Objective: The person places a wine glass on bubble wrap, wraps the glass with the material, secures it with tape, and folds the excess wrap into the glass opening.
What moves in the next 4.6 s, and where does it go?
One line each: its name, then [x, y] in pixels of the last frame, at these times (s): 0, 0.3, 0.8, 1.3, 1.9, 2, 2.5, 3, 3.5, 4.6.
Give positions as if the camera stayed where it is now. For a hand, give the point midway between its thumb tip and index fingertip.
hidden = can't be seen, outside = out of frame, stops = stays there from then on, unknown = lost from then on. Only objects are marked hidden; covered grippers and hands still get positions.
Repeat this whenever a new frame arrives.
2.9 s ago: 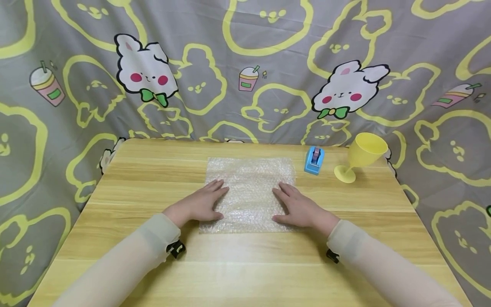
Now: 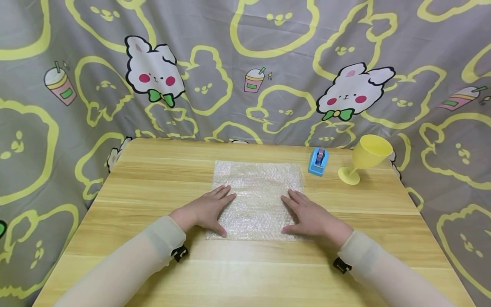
right hand: [283, 214] [290, 203] [323, 168] [356, 150] [379, 144] [380, 145] [386, 149] [376, 153] [369, 154] [364, 162]

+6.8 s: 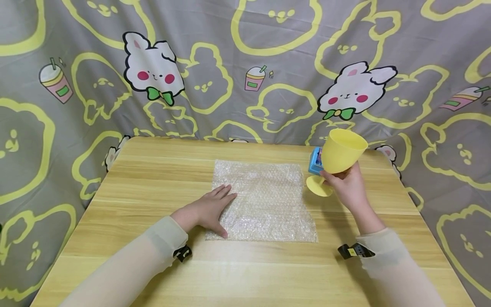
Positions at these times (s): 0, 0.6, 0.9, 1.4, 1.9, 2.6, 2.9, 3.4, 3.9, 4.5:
yellow plastic wine glass: [337, 159] [316, 164] [304, 167] [285, 170] [269, 175] [251, 180] [245, 182] [239, 185] [234, 187] [235, 188]
right hand: [328, 165] [309, 171] [298, 174] [281, 177] [264, 182] [246, 187] [240, 189] [232, 194] [227, 199] [229, 200]

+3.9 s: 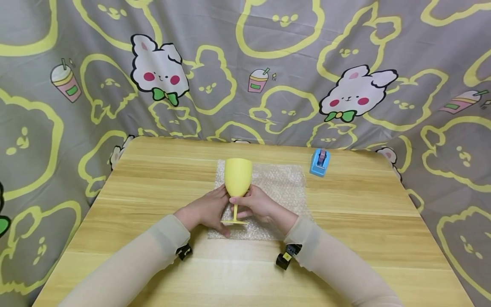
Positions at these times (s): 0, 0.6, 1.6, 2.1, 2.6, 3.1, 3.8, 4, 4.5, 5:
left hand: [234, 213] [232, 212] [230, 211] [228, 211] [223, 201] [223, 202] [222, 202] [222, 199] [218, 183] [213, 178]

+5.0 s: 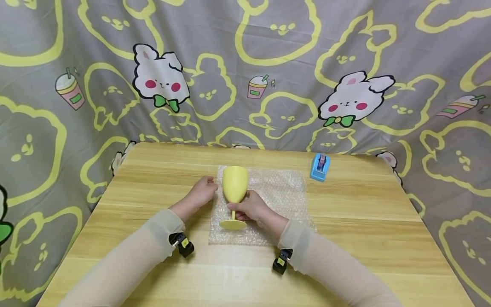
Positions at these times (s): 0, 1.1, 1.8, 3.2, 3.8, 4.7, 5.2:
left hand: [213, 183] [226, 180] [230, 181] [230, 178] stops
right hand: [232, 203] [232, 203] [232, 205] [246, 177] [248, 177] [252, 179] [252, 179]

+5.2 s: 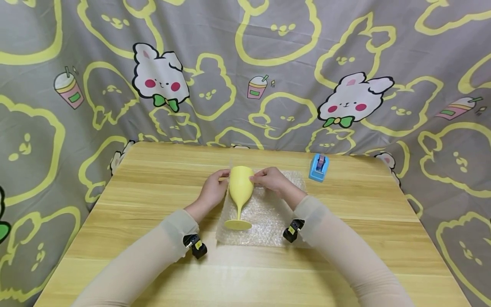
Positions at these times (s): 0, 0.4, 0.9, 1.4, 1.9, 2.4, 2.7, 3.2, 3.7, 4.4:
left hand: [229, 175] [230, 174] [232, 173] [233, 173] [235, 173] [236, 174] [236, 174] [238, 173] stops

